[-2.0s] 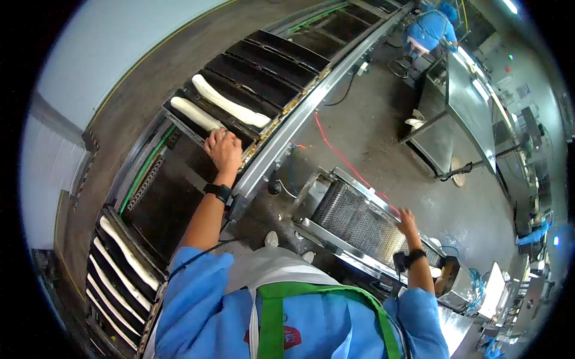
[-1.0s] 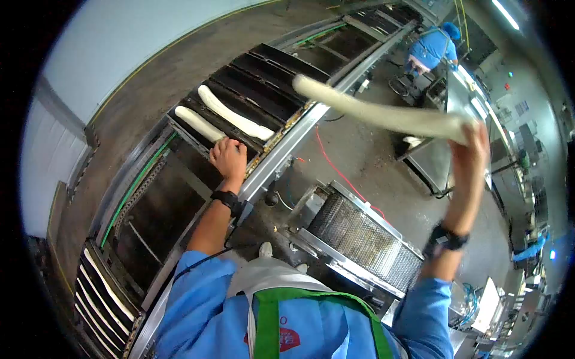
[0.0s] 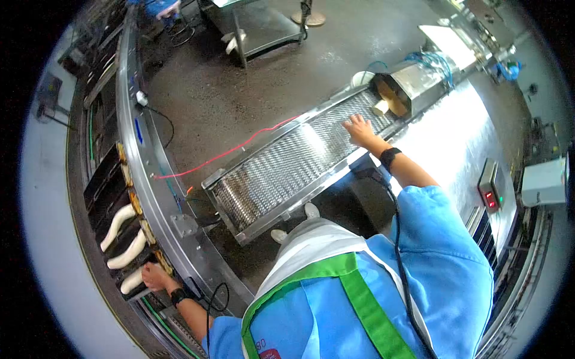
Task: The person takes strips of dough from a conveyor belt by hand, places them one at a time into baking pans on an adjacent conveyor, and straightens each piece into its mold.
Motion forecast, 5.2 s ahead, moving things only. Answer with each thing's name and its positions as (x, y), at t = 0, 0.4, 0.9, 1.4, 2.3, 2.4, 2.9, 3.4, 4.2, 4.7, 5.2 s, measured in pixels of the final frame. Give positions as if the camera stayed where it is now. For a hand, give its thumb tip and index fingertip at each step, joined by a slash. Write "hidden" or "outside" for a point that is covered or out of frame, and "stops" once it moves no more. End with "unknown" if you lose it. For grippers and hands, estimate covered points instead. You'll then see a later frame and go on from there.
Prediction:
black five-slot baking pan: (117, 224) (122, 229) (128, 232) (129, 240) (123, 239) (120, 238) (130, 240) (125, 243) (114, 233) stops
white dough strip: (381, 107) (381, 104) (219, 55) (108, 211) stops
white dough strip: hidden hidden hidden hidden hidden hidden (351, 62) (77, 139) (101, 180) (108, 185) (120, 193)
left hand: (147, 264)/(146, 266) (150, 270)/(152, 272) (151, 274)/(151, 276) (150, 279)/(150, 281) (156, 295)/(154, 302) (158, 298)/(154, 304) (158, 301)/(152, 302) (156, 310)/(150, 310) (111, 183)/(112, 174) (118, 185)/(114, 177) (95, 187)/(95, 195)
right hand: (349, 139)/(342, 125) (364, 117)/(360, 109) outside (133, 176)/(131, 166) (367, 104)/(364, 98) (371, 100)/(370, 97) (341, 36)/(338, 31) (84, 86)/(86, 85) (237, 84)/(234, 81) (232, 70)/(229, 71) (214, 61)/(212, 62)

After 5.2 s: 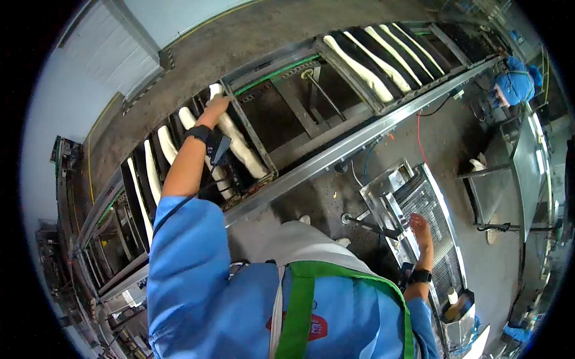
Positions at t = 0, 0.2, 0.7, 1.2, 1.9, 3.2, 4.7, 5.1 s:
black five-slot baking pan: (467, 41) (467, 41) (467, 41) (467, 41) (467, 41) (467, 41) (387, 57) (379, 62)
white dough strip: (235, 139) (236, 146) (214, 120) hidden hidden hidden hidden hidden
white dough strip: (453, 296) (453, 296) (453, 296) (462, 282) (466, 270) (485, 215) (374, 50) (350, 48)
white dough strip: hidden hidden hidden hidden hidden hidden (476, 247) (503, 182)
left hand: (229, 99)/(224, 98) (230, 94)/(229, 95) (242, 99)/(233, 98) (390, 124)/(388, 106) (354, 144)/(360, 115) (372, 124)/(377, 113) (390, 72)/(388, 64) (381, 78)/(379, 71)
right hand: (411, 222)/(410, 216) (423, 219)/(423, 213) (432, 237)/(436, 231) (450, 264)/(459, 255) (451, 246)/(457, 230) (505, 191)/(510, 188) (446, 221)/(452, 209) (505, 175)/(509, 167)

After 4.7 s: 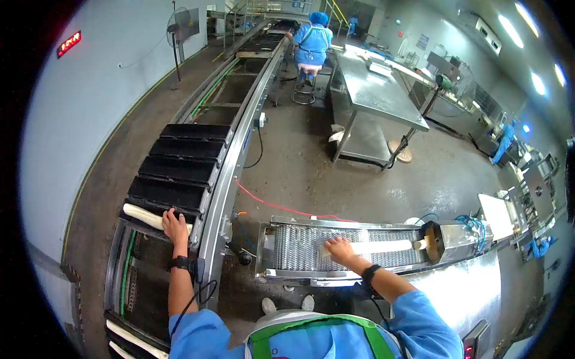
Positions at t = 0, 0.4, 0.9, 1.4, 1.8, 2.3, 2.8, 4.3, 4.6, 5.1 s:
black five-slot baking pan: (178, 180) (170, 195) (164, 205) (172, 189) (178, 182) (171, 186) (169, 194) (154, 251) (148, 262) (160, 255)
white dough strip: (153, 218) (136, 241) (133, 243) (140, 224) (148, 216) (143, 222) (137, 227) (142, 308) stops
white dough strip: (373, 247) (311, 234) (144, 197) (142, 283) stops
white dough strip: (420, 244) (420, 244) (420, 244) (420, 244) (392, 247) (273, 149) (169, 183) (147, 245) (144, 256) (145, 250)
white dough strip: hidden hidden hidden hidden hidden hidden hidden (203, 170) (154, 219) (154, 219)
left hand: (180, 216)/(173, 210) (177, 233)/(171, 229) (180, 237)/(174, 232) (180, 224)/(175, 219) (184, 214)/(179, 209) (183, 217)/(177, 214) (177, 225)/(171, 222) (185, 248)/(171, 245) (183, 254)/(171, 251) (187, 251)/(182, 255)
right hand: (330, 256)/(326, 244) (328, 200)/(327, 186) (185, 176)/(188, 168) (338, 235)/(337, 221) (358, 249)/(359, 236) (313, 117)/(317, 109) (253, 209)/(250, 199) (238, 158)/(237, 148) (233, 240)/(224, 228) (391, 252)/(392, 238)

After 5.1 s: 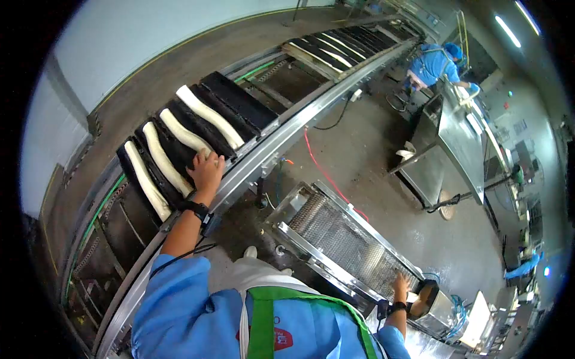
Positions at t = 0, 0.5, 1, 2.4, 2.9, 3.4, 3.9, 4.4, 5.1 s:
black five-slot baking pan: (196, 144) (194, 147) (191, 146) hidden hidden hidden (101, 186) stops
white dough strip: (184, 135) (179, 137) (89, 209) (89, 209) (89, 209) (89, 209) (89, 209) (89, 209) hidden
white dough strip: (211, 117) (211, 117) (203, 114) hidden hidden hidden (105, 188) stops
white dough strip: (412, 297) (419, 275) (413, 106) hidden hidden hidden (123, 160) stops
white dough strip: hidden hidden hidden (450, 255) (446, 246) (441, 237) (428, 218) (437, 141) (332, 44)
left hand: (221, 159)/(215, 160) (215, 162)/(211, 160) (223, 121)/(220, 120) unknown
right hand: (389, 283)/(398, 272) (409, 276)/(413, 274) (467, 141)/(468, 129) unknown

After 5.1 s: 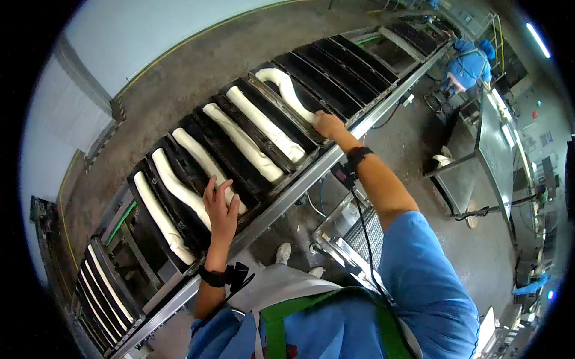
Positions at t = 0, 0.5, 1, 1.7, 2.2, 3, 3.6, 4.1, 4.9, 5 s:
black five-slot baking pan: (328, 85) (321, 90) (309, 95) (305, 112) (304, 116) (308, 112) (306, 110) (300, 111) (290, 111) (289, 111)
white dough strip: (287, 92) (298, 104) (262, 128) (261, 134) (263, 131) (282, 138) (280, 135) (275, 134) (203, 219) (203, 219)
white dough strip: hidden hidden (458, 262) (484, 203) (332, 88) stops
white dough strip: hidden hidden hidden hidden hidden (438, 291) (455, 248) (316, 123) (303, 125) (296, 129)
left hand: (237, 194)/(231, 184) (298, 123)/(290, 111) (258, 98)/(256, 97) (295, 161)/(275, 151) (304, 173)/(295, 167) (315, 157)/(304, 155) (295, 146)/(282, 137) (291, 148)/(280, 139) (296, 138)/(295, 132) (294, 140)/(291, 133)
right hand: (313, 121)/(317, 114) (337, 137)/(336, 132) (433, 257)/(438, 242) (500, 202)/(501, 197) (365, 116)/(366, 103) (421, 291)/(425, 279) (479, 249)/(487, 241) (346, 144)/(356, 128) (430, 290)/(437, 281) (430, 286)/(437, 276)

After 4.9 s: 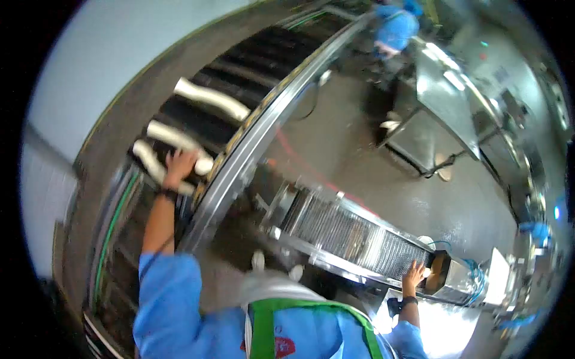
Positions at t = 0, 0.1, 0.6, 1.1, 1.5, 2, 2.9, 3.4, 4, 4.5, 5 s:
black five-slot baking pan: (190, 130) (190, 132) (172, 164) (155, 186) (155, 198) (146, 209) (150, 204) (142, 190) (133, 211) (133, 202) (123, 235)
white dough strip: (213, 99) (213, 99) (213, 99) (213, 99) (213, 99) (213, 99) (213, 99) (213, 99) (213, 99) (213, 99) (136, 155)
white dough strip: (180, 144) (174, 151) (155, 179) (128, 206) (123, 234) (123, 234) (123, 234) (112, 230) (93, 259) stops
white dough strip: (426, 272) (426, 272) (424, 267) (360, 163) (143, 162) (145, 179) (161, 166) (128, 184) stops
white dough strip: hidden hidden hidden hidden hidden hidden hidden (354, 358) (127, 205) (125, 208) (112, 233)
left hand: (196, 157)/(195, 151) (193, 160)/(192, 153) (176, 186)/(171, 176) (167, 189)/(162, 184) (188, 182)/(182, 177) (186, 203)/(181, 205) (208, 190)/(201, 188) (161, 237)/(156, 228) (142, 233)/(148, 217) (132, 205)/(132, 198) (180, 170)/(172, 172)
right hand: (409, 273)/(414, 261) (407, 268)/(412, 256) (411, 257)/(414, 253) (449, 155)/(448, 135) (225, 148)/(220, 133) (397, 243)/(400, 227) (425, 265)/(430, 258) (479, 269)/(484, 223) (277, 245)/(261, 231) (432, 254)/(437, 239) (445, 246)/(445, 240)

